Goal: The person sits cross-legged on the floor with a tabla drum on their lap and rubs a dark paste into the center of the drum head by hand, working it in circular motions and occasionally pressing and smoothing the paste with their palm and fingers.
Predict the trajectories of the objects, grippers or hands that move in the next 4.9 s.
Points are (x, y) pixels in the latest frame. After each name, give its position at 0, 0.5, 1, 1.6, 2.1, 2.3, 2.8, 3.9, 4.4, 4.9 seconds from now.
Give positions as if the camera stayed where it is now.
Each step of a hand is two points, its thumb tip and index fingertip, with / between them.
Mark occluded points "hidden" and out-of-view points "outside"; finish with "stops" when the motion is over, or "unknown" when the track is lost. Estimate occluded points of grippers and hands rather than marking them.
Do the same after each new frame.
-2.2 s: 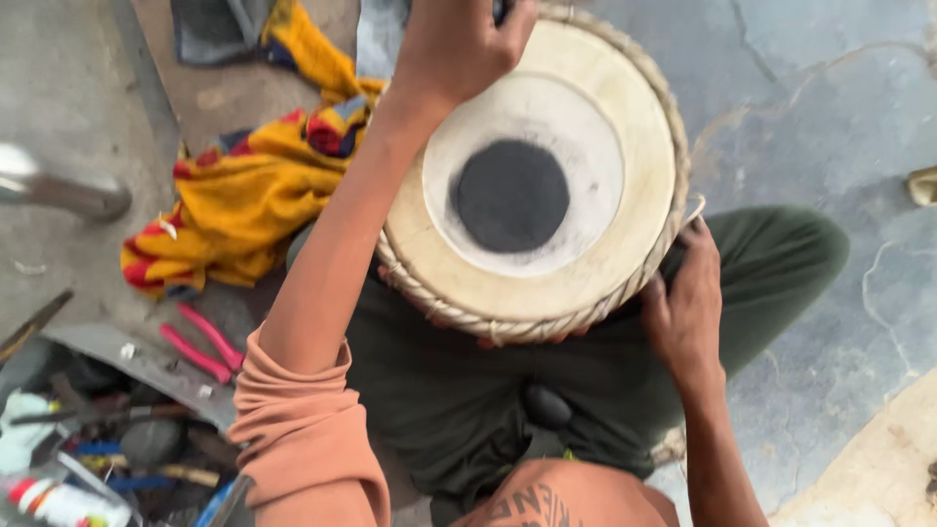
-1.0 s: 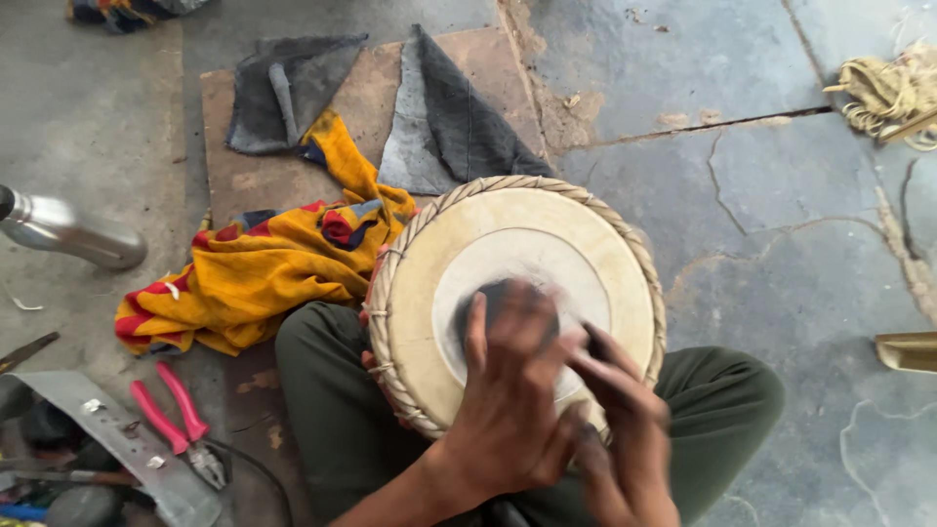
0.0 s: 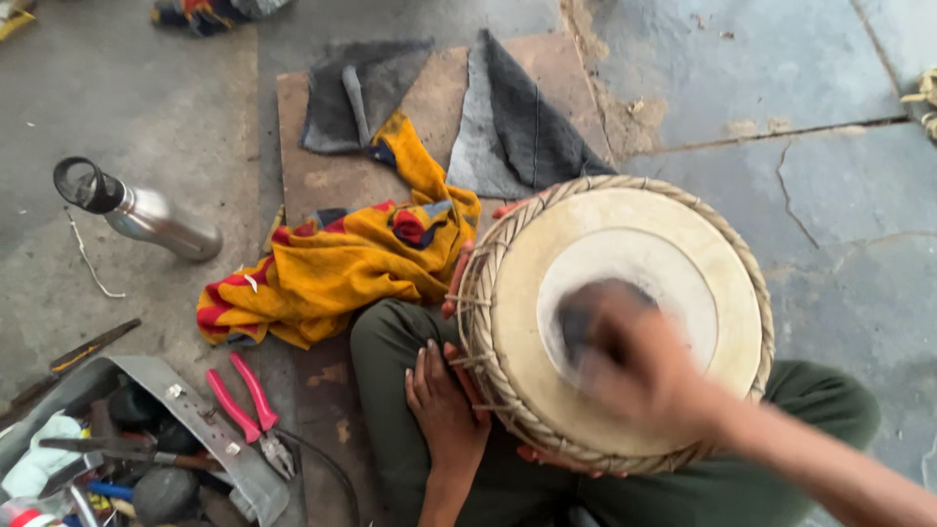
tabla drum: (615, 325) (620, 333) (653, 303) (648, 309) (657, 297) (641, 308) (629, 328) (653, 315) (666, 305) (665, 296)
smooth black polishing stone: (606, 346) hidden hidden (641, 152) hidden hidden hidden hidden hidden hidden
left hand: (471, 378)/(431, 342) (542, 398)/(495, 345) (600, 388)/(532, 332) (604, 397)/(520, 337) (613, 405)/(499, 358) (607, 406)/(512, 359) (539, 410)/(459, 348) (588, 404)/(523, 338) (605, 412)/(543, 341) (610, 433)/(553, 359)
right hand: (585, 365)/(575, 324) (583, 342)/(595, 329) (610, 289)/(613, 267) (568, 241)/(586, 227) (538, 327)/(551, 312) (550, 282)/(538, 252) (571, 277)/(579, 263) (612, 221)/(616, 211) (572, 263)/(576, 246) (575, 313)/(576, 292)

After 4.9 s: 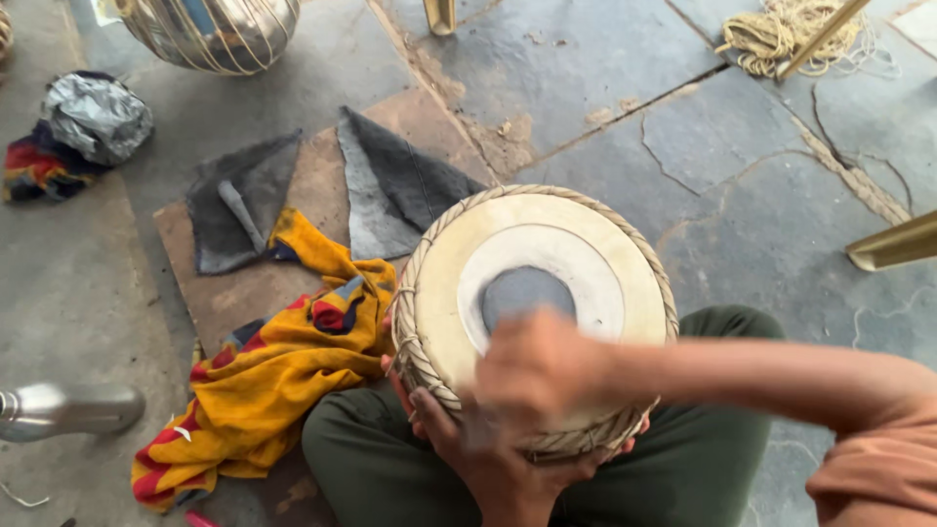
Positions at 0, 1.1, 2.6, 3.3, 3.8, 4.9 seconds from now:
tabla drum: (534, 322) (539, 334) (533, 349) (522, 350) (516, 354) (514, 354)
smooth black polishing stone: hidden hidden hidden (514, 435) hidden (465, 285)
left hand: (558, 452)/(482, 404) (594, 453)/(513, 403) (555, 443)/(476, 403) (532, 432)/(483, 405) (483, 366)/(460, 359) (517, 306)/(504, 314)
right hand: (497, 345)/(489, 326) (475, 323)/(463, 309) (495, 239)/(507, 228) (575, 293)/(581, 253) (590, 239)/(594, 211) (606, 234)/(591, 213)

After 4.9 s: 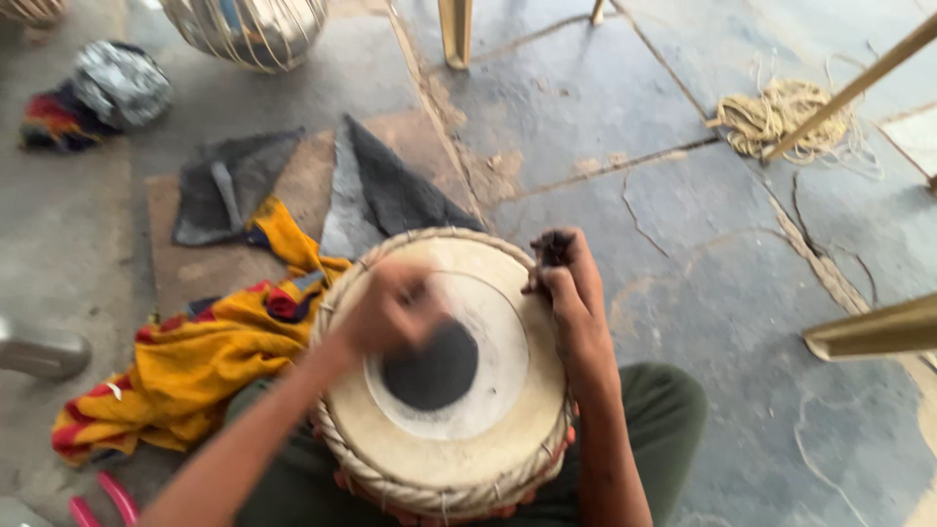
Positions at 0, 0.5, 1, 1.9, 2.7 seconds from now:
left hand: (459, 326)/(444, 331) (471, 386)/(461, 383) (475, 376)/(464, 383) (496, 445)/(487, 432) (492, 439)/(482, 426)
right hand: (550, 272)/(540, 250) (553, 275)/(543, 261) (555, 275)/(540, 252) (536, 288)/(525, 268) (540, 271)/(545, 242)

